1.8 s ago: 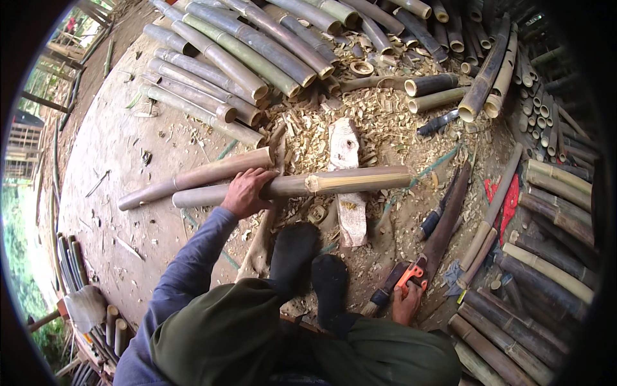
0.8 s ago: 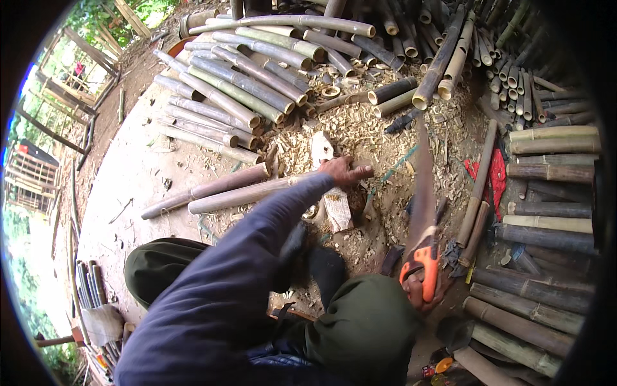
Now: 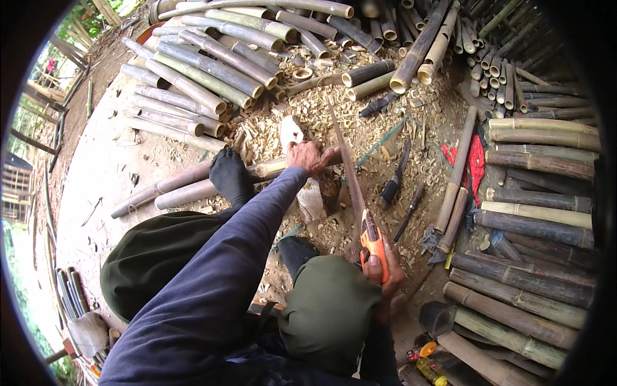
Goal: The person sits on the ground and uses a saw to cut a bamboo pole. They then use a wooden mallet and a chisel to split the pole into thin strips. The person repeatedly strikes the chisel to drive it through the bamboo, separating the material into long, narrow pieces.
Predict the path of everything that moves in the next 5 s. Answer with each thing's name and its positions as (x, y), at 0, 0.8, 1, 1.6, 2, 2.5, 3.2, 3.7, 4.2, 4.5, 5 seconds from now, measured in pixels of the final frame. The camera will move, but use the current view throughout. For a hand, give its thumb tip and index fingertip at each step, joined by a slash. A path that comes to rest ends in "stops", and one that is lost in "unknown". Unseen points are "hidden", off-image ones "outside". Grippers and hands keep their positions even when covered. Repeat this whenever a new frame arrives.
partly shaved bamboo pole: (253, 175) (255, 175) (248, 175) (255, 175) (256, 174) (255, 176) (253, 176) (255, 174) (257, 170) (249, 171) (231, 166)
hand saw with orange handle: (361, 207) (348, 162) (361, 226) (366, 200) (358, 187) (348, 162) (357, 210) (347, 163) (453, 237) (423, 294) (425, 309)
left hand: (338, 149)/(317, 155) (334, 171)/(318, 157) (318, 158)/(308, 148) (338, 145)/(319, 153) (340, 165)/(323, 155) (330, 173)/(321, 157) (327, 170)/(318, 155) (327, 172)/(319, 155) (336, 152)/(316, 124) (258, 166)/(262, 175) (237, 161)/(235, 164)
right hand: (376, 257)/(381, 235) (355, 208)/(364, 190) (355, 234)/(360, 220) (383, 248)/(386, 229) (371, 232)/(377, 212) (360, 199)/(367, 181) (362, 240)/(369, 224) (353, 197)/(362, 180) (463, 326)/(466, 295) (433, 329)/(431, 319) (432, 320)/(428, 314)

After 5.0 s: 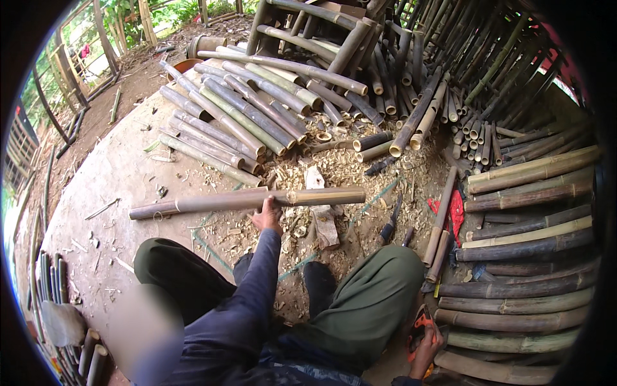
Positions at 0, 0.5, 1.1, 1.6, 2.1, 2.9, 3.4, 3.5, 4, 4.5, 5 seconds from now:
partly shaved bamboo pole: (262, 200) (266, 127) (277, 215) (266, 219) (277, 215) (277, 219) (277, 220) (271, 220) (274, 220) (275, 217) (266, 214)
hand saw with orange handle: (421, 318) (419, 331) (418, 322) (385, 242) (371, 222) (370, 216) (362, 196) (363, 208) (375, 252) (370, 247) (438, 226)
left hand: (269, 195)/(264, 199) (272, 155)/(264, 141) (323, 217)/(321, 192) (333, 213)/(324, 200) (346, 194)/(328, 201) (345, 216)/(331, 203) (336, 214)/(331, 203) (332, 208)/(328, 202) (333, 215)/(330, 203) (331, 214)/(329, 206) (339, 214)/(332, 199)
right hand: (429, 325)/(425, 324) (429, 325)/(424, 325) (428, 331)/(426, 323) (408, 300)/(405, 288) (385, 262)/(382, 253) (384, 254)/(383, 242) (369, 218)/(371, 213) (373, 234)/(374, 224) (380, 263)/(378, 258) (374, 267)/(375, 259) (437, 289)/(443, 273)

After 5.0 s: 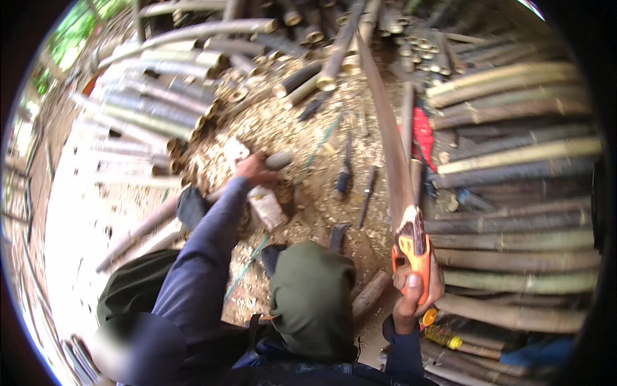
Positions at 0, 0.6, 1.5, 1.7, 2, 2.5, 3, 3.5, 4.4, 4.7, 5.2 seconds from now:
partly shaved bamboo pole: (204, 205) (207, 205) (188, 209) (153, 186) (243, 174) (262, 191) stops
hand saw with orange handle: (400, 188) (388, 212) (377, 189) stops
pale notched wooden block: (255, 186) (255, 186) (261, 157) (266, 140) (253, 156) stops
chisel with wooden handle: (368, 195) (368, 195) (368, 195) (368, 195) (368, 195) (368, 195) (371, 183) (319, 136) (231, 105) (259, 107) (261, 112)
thick wooden club mallet: (370, 295) hidden hidden hidden hidden hidden hidden hidden (392, 283) (418, 201) (366, 129)
left hand: (279, 177)/(267, 160) (169, 159)/(168, 146) (157, 215)/(163, 210) (140, 182)/(142, 176) (251, 184)/(250, 181) (268, 201)/(262, 201) (269, 197)/(256, 193) (308, 172)/(315, 135) (237, 87)/(252, 89) (289, 100)/(288, 101) (289, 104)/(288, 112)
right hand: (413, 274)/(419, 243) (379, 249)/(394, 230) (291, 194)/(295, 166) (302, 173)/(302, 141) (297, 165)/(286, 139) (295, 186)/(300, 176) (364, 174)/(375, 172) (312, 148)/(314, 132) (402, 273)/(413, 268) (406, 227)/(410, 215) (365, 176)/(369, 149)

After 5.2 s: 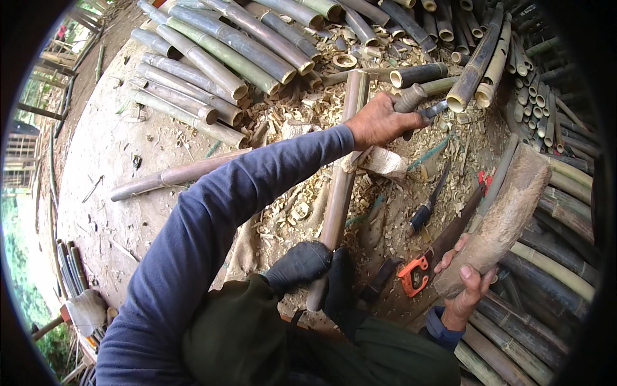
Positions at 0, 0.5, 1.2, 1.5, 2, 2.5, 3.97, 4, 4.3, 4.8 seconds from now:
chisel with wooden handle: (391, 118) (390, 120) (391, 128) (384, 123) (375, 116) (373, 115) (374, 119) (370, 119) (366, 118) (380, 122)
thick wooden club mallet: (496, 220) (488, 220) (576, 181) (457, 80) (448, 40) (485, 27) (521, 31) hidden (405, 69) (419, 87)
left hand: (427, 124)/(417, 130) (424, 127)/(413, 133) (423, 146)/(411, 139) (407, 133)/(406, 129) (391, 130)/(406, 122) (398, 123)/(397, 120) (382, 133)/(398, 125) (382, 134)/(398, 126) (378, 136)/(393, 126) (393, 120)/(388, 120)
right hand: (467, 269)/(480, 230) (462, 267)/(473, 231) (557, 225)/(562, 188) (487, 137)/(494, 80) (485, 105)/(489, 54) (507, 95)/(517, 62) (520, 87)/(524, 51) (542, 73)/(544, 45) (441, 131)/(441, 95) (439, 152)/(448, 114)

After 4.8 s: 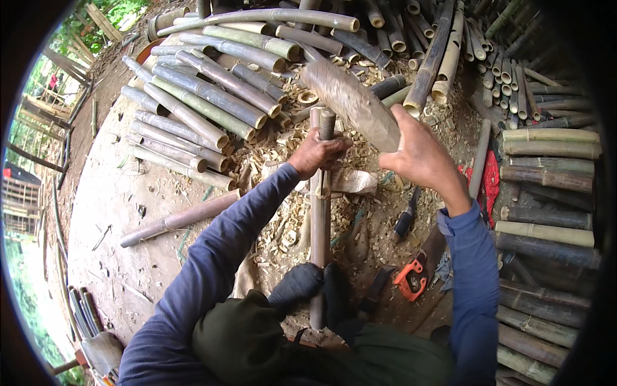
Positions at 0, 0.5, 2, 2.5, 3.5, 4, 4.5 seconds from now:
chisel with wooden handle: (326, 147) (338, 247) (308, 134) (356, 139) (350, 147) stops
thick wooden club mallet: (357, 106) (443, 170) (414, 178) (428, 178) (506, 130) (497, 47) (499, 62)
left hand: (347, 140)/(344, 142) (341, 254)/(353, 245) (325, 139)/(306, 128) (394, 131)/(385, 139) (384, 149)/(369, 148) (376, 143)/(359, 149) (377, 142)/(359, 154)
right hand: (387, 157)/(391, 121) (433, 207)/(442, 186) (408, 223)/(418, 196) (421, 218)/(428, 197) (500, 179)/(499, 156) (484, 75)/(482, 64) (488, 95)/(486, 83)

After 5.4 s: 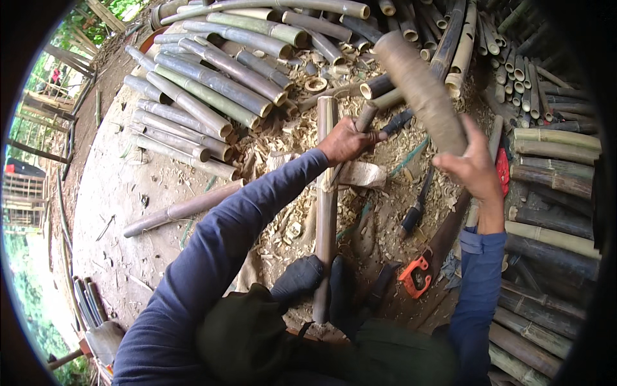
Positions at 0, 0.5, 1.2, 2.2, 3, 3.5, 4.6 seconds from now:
chisel with wooden handle: (354, 138) (356, 143) (367, 173) (358, 182) (359, 221) (354, 229) (362, 178)
thick wooden club mallet: (424, 95) (430, 103) (455, 153) (414, 122) (470, 162) (492, 155) (495, 134)
left hand: (384, 139)/(369, 149) (387, 146)/(376, 148) (403, 175)/(387, 184) (387, 186)/(374, 181) (389, 225)/(387, 231) (383, 237)/(372, 243) (393, 188)/(377, 190)
right hand: (439, 158)/(443, 115) (443, 159)/(456, 128) (446, 189)/(446, 182) (422, 174)/(432, 143) (460, 210)/(459, 193) (470, 205)/(472, 186) (454, 197)/(466, 162)

